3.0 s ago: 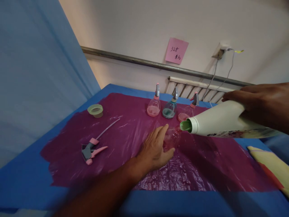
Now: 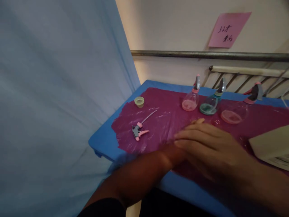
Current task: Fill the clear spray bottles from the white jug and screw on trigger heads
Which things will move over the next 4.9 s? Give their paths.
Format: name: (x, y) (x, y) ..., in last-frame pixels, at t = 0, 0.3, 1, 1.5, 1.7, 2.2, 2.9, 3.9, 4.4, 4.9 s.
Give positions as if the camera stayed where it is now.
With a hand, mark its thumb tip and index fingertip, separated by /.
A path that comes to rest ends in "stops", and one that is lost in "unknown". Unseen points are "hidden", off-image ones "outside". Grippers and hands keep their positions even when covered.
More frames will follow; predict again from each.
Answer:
clear pink spray bottle: (212, 125) (210, 126) (207, 128) (204, 129) (205, 130) (205, 130) (206, 131) (201, 129) (203, 123) (203, 120)
grey and pink trigger head: (137, 131) (135, 135) (204, 72) (249, 90) (231, 105) (228, 115) (222, 117) (216, 111) (220, 108) (218, 104)

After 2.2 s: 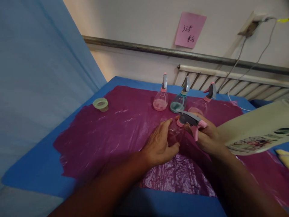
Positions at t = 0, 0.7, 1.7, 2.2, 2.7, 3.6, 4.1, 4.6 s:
clear pink spray bottle: (175, 134) (175, 136) (171, 134) (173, 128) (172, 124) (175, 123) stops
grey and pink trigger head: (191, 121) (186, 123) (181, 118) (185, 114) (183, 109) (185, 106) stops
left hand: (177, 144)/(173, 120) (176, 143)/(177, 116) (179, 140)/(175, 118) (174, 134)/(178, 118) (169, 131)/(172, 115) (168, 137)/(170, 113) (170, 139)/(174, 115) (175, 143)/(173, 152)
right hand: (182, 129)/(182, 118) (175, 130)/(187, 121) (177, 125)/(186, 108) (178, 117)/(188, 105) (179, 122)/(184, 110) (190, 137)/(204, 119) (189, 137)/(197, 117) (184, 139)/(182, 136)

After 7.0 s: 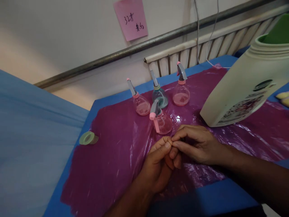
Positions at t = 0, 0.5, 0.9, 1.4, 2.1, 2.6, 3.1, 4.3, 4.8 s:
left hand: (171, 143)/(172, 149) (174, 144)/(172, 145) (173, 153)/(169, 145) (173, 160)/(169, 150) (174, 166)/(169, 152) (175, 163)/(169, 151) (176, 161)/(170, 151) (173, 154)/(170, 150) (173, 155)/(170, 151)
right hand: (174, 144)/(173, 144) (172, 142)/(175, 142) (172, 146)/(174, 142) (171, 152)/(174, 147) (171, 153)/(173, 150) (172, 154)/(174, 150) (171, 149)/(174, 149) (169, 150)/(175, 148) (170, 152)/(175, 149)

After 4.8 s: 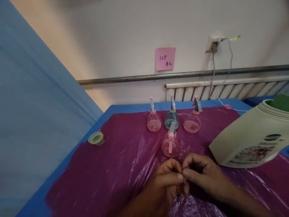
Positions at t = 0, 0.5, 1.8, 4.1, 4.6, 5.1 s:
clear pink spray bottle: (171, 146) (171, 146) (171, 146) (169, 160) (175, 165) (182, 170)
grey and pink trigger head: (172, 131) (172, 131) (172, 131) (170, 144) (187, 157) (190, 162)
left hand: (184, 179)/(179, 174) (182, 171)/(179, 174) (172, 154)/(174, 158) (179, 169)/(170, 149) unknown
right hand: (180, 175)/(185, 174) (181, 174)/(186, 176) (180, 169)/(184, 174) (186, 162)/(180, 152) (184, 165)/(192, 139) (186, 166)/(192, 139)

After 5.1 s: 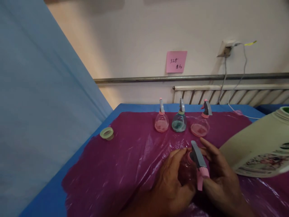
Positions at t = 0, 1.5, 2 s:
grey and pink trigger head: (199, 162) (202, 164) (206, 160)
right hand: (193, 166)/(201, 140) (195, 163)/(199, 144) (199, 164)/(196, 149)

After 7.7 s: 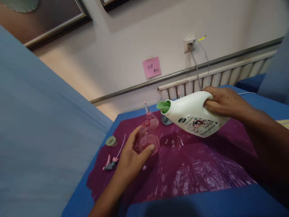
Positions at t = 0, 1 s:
white jug with green spout: (196, 115) (203, 122)
clear pink spray bottle: (148, 141) (150, 128)
left hand: (153, 143)/(142, 126) (152, 137)/(146, 119)
right hand: (205, 102)/(204, 102) (206, 109)/(203, 109)

